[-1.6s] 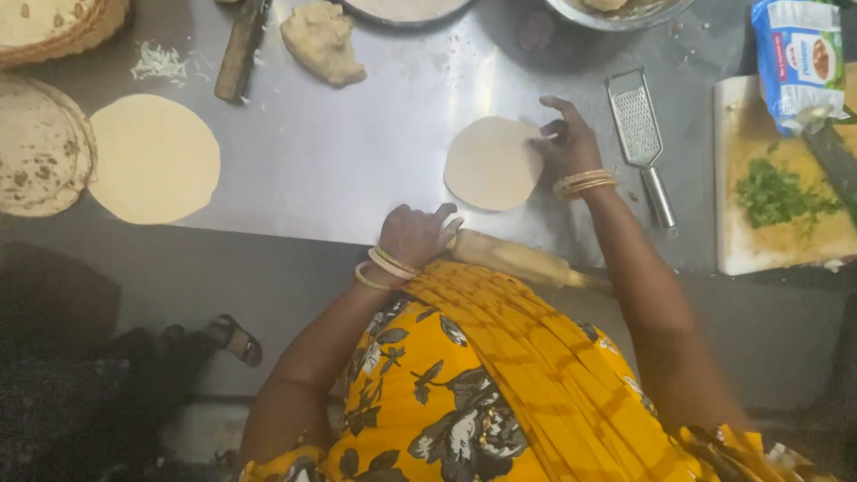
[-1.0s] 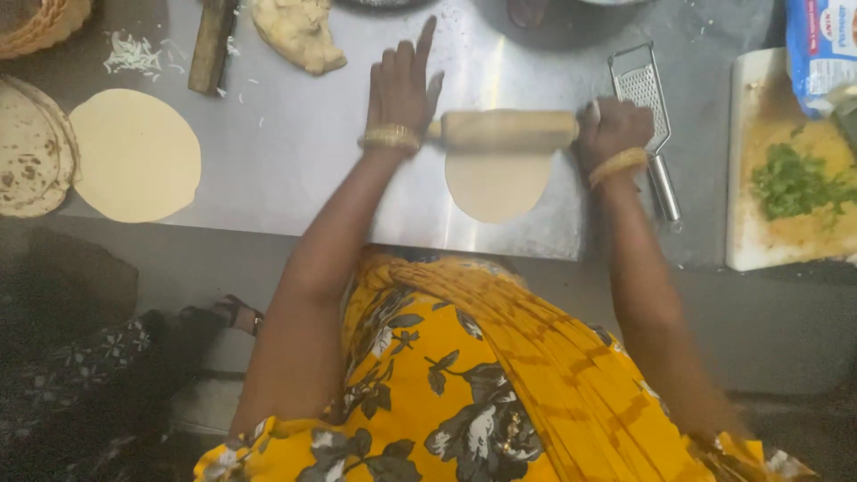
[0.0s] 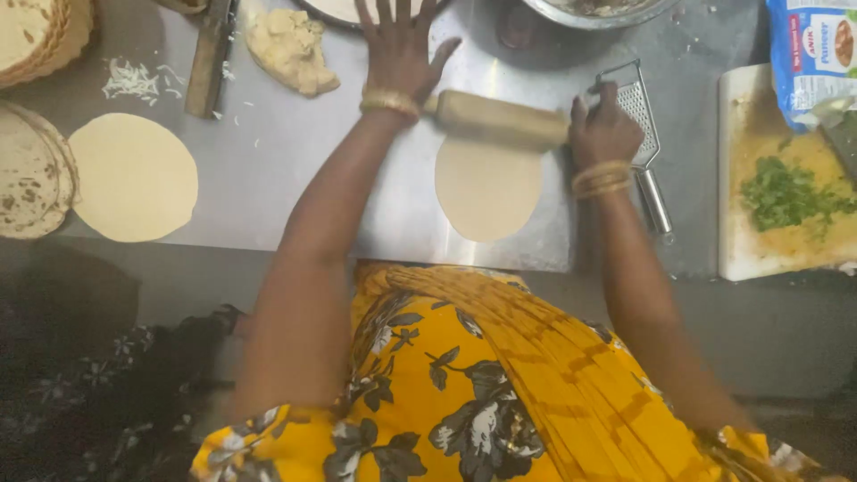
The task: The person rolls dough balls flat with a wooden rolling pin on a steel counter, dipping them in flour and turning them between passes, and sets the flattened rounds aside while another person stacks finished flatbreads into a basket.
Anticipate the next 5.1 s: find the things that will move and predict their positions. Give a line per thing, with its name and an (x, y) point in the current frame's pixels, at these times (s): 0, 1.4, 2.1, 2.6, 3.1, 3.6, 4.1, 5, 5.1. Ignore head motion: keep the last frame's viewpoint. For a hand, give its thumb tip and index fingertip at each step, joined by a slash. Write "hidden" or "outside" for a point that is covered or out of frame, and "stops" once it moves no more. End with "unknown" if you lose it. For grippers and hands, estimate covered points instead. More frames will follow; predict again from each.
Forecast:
wooden rolling pin: (501, 120) (490, 242) (501, 179) (519, 132) (513, 110) (497, 250) (486, 245) (493, 243) (499, 214)
flat dough round: (489, 178) (488, 143) (502, 169) (502, 169) (502, 169) (496, 168) (497, 167) (483, 152) (498, 155)
steel hand grater: (637, 134) (637, 134) (637, 134) (637, 134) (637, 110) stops
left hand: (453, 39)/outside (442, 213)/(436, 190) (441, 125)/(422, 74) (474, 59)/outside (465, 41)/outside (451, 220)/(446, 199) (439, 218)/(437, 198) (446, 209)/(446, 188) (442, 182)/(437, 164)
right hand: (576, 99)/(594, 88) (536, 163)/(557, 118) (578, 157)/(590, 149) (602, 103)/(620, 91) (591, 92)/(607, 79) (515, 100)/(511, 90) (516, 133)/(512, 125) (527, 197)/(541, 149) (554, 199)/(577, 159)

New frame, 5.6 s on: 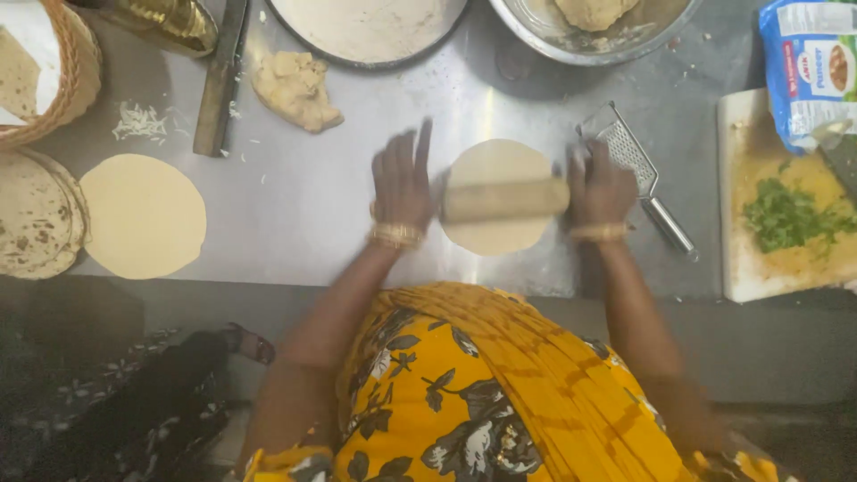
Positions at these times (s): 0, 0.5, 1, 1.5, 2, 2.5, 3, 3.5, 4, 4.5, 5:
wooden rolling pin: (506, 199) (497, 201) (501, 135) (507, 262) (504, 258) (497, 261) (505, 250) (515, 185) (494, 163) (520, 160) (493, 269)
flat dough round: (498, 195) (498, 195) (498, 195) (495, 175) (498, 180) (513, 145) (502, 197) (502, 197) (502, 197) (502, 197) (517, 200)
left hand: (443, 171)/(422, 119) (437, 168)/(420, 126) (452, 75)/(428, 15) (467, 238)/(461, 205) (452, 232)/(453, 209) (449, 240)/(448, 217) (456, 224)/(454, 204) (459, 152)/(443, 105) (433, 126)/(416, 79) (467, 94)/(453, 58) (447, 234)/(440, 226)
right hand: (571, 155)/(584, 143) (562, 177)/(572, 168) (571, 88)/(598, 78) (484, 117)/(475, 105) (500, 132)/(491, 124) (551, 125)/(564, 95) (568, 227)/(582, 196) (584, 158)/(585, 156) (559, 122)/(567, 112) (603, 129)/(612, 115) (542, 143)/(549, 135)

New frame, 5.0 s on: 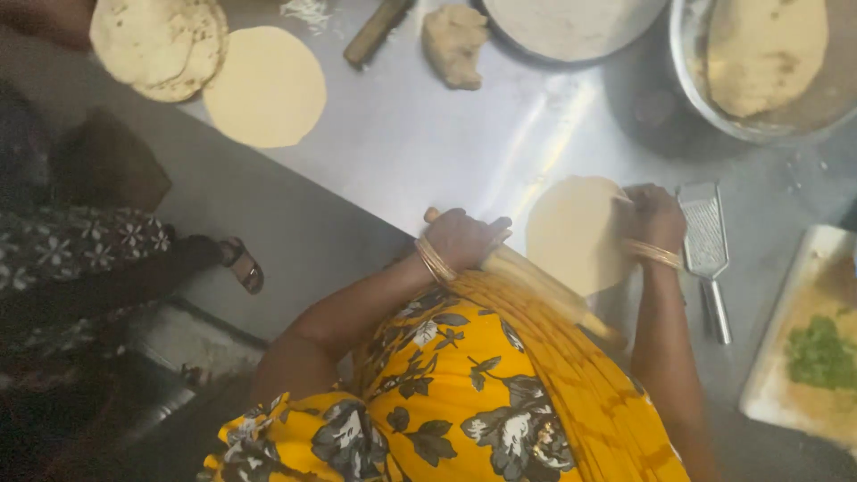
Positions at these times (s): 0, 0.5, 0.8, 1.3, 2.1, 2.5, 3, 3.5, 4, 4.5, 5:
wooden rolling pin: (533, 284) (518, 265) (514, 259) (500, 246) (655, 189) (603, 128) stops
flat dough round: (580, 234) (588, 220) (593, 206) (343, 109) stops
small piece of dough: outside outside outside outside outside outside outside outside outside outside (576, 178)
left hand: (503, 236)/(498, 228) (483, 227)/(478, 219) (477, 224)/(468, 223) (463, 213)/(460, 205) (466, 83)/(449, 2) (504, 120)/(496, 45) (500, 200)/(499, 196) (503, 198)/(503, 196) (497, 197)/(500, 194) (497, 197)/(500, 193) (508, 177)/(505, 173)
right hand: (618, 199)/(626, 195) (632, 197)/(627, 192) (648, 171)/(639, 162) (488, 190)/(469, 173) (626, 212)/(664, 176) (611, 23)/outside outside outside outside outside (582, 193)/(587, 193)

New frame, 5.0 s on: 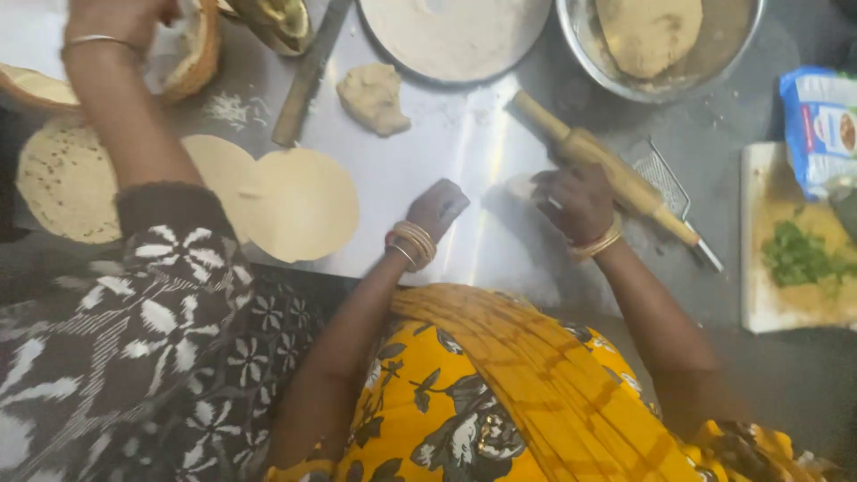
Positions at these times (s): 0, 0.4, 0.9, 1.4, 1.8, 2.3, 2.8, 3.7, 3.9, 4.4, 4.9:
wooden rolling pin: (611, 174) (609, 159) (533, 193) (535, 199) (545, 272) (546, 237) (533, 216) (517, 179) (520, 215) (531, 298) (528, 244)
small piece of dough: (525, 189) (531, 217) (531, 217) (531, 217) (530, 221) (531, 198) (531, 198) (531, 198) (531, 198) (507, 223) (519, 216)
steel hand grater: (662, 186) (662, 186) (662, 186) (672, 159) (666, 169) stops
left hand: (464, 204)/(461, 201) (533, 193)/(518, 185) (479, 156)/(456, 112) (490, 196)/(475, 149) (495, 269)/(495, 250) (497, 231)/(478, 188) (479, 191)/(452, 148) (462, 139)/(435, 94) (464, 213)/(450, 189) (479, 271)/(478, 265) (469, 202)/(463, 182)
right hand: (538, 198)/(542, 198) (637, 201)/(657, 166) (587, 169)/(591, 182) (607, 163)/(615, 140) (553, 220)/(556, 213) (608, 197)/(605, 205) (596, 195)/(596, 203) (573, 137)/(587, 154) (570, 180)/(578, 188) (525, 212)/(522, 201) (588, 229)/(600, 201)

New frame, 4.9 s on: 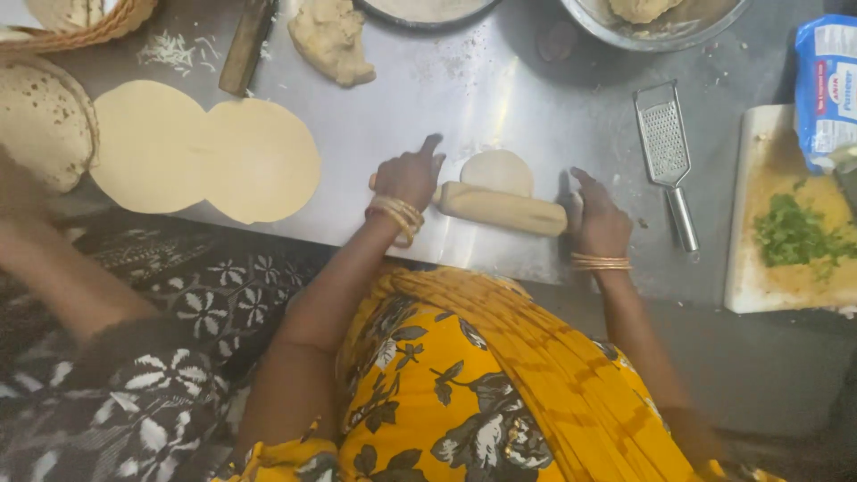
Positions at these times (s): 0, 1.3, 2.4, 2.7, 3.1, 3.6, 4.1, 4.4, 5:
wooden rolling pin: (503, 209) (475, 215) (472, 218) (476, 220) (518, 182) (529, 155) (523, 143) (512, 186) (516, 131)
small piece of dough: (495, 177) outside outside (454, 49) (518, 170) stops
left hand: (443, 159)/(438, 136) (410, 182)/(397, 187) (410, 183)/(404, 178) (412, 182)/(407, 183) (466, 138)/(453, 130) (481, 126)/(458, 91) (474, 99)/(454, 68) (458, 173)/(444, 143) (468, 96)/(447, 60)
right hand: (566, 194)/(581, 166) outside outside (508, 64)/(491, 51) (585, 184)/(585, 190) (597, 145)/(597, 163) (594, 131)/(594, 152) (583, 169)/(583, 183) (587, 121)/(586, 143)

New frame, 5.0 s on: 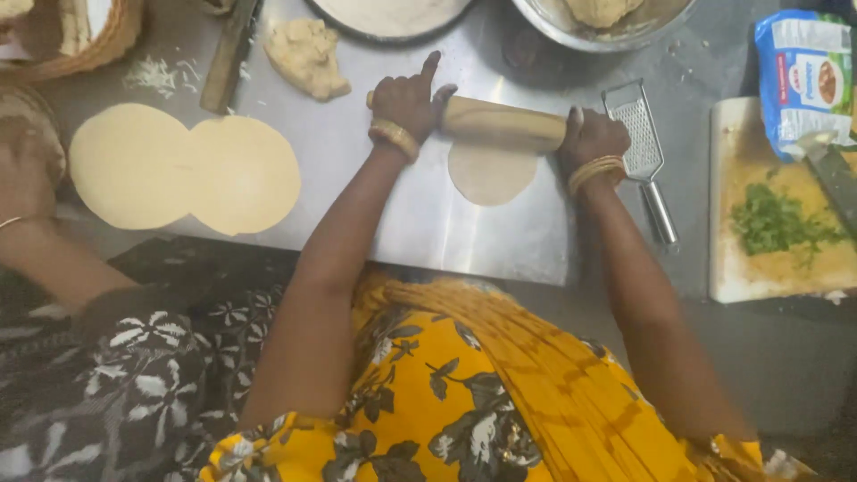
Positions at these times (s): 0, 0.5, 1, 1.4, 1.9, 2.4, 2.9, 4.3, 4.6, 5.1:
wooden rolling pin: (503, 125) (498, 175) (494, 216) (497, 207) (489, 212) (482, 207) (492, 192) (478, 246) (471, 232) (465, 226)
small piece of dough: (493, 163) (493, 163) (493, 163) (493, 163) (493, 163) (493, 163) (493, 163) (490, 172) (502, 153) outside
left hand: (454, 90)/(431, 53) (442, 156)/(421, 119) (439, 215)/(420, 185) (440, 199)/(422, 163) (441, 216)/(420, 178) (425, 197)/(412, 164) (430, 189)/(407, 148) (437, 224)/(428, 193) (420, 204)/(415, 180) (418, 191)/(416, 166)
right hand: (575, 112)/(575, 135) (566, 157)/(566, 169) (560, 177)/(565, 192) (562, 182)/(563, 191) (557, 176)/(558, 192) (550, 172)/(554, 186) (556, 153)/(554, 161) (531, 118)/(529, 110) (541, 118)/(532, 112) outside

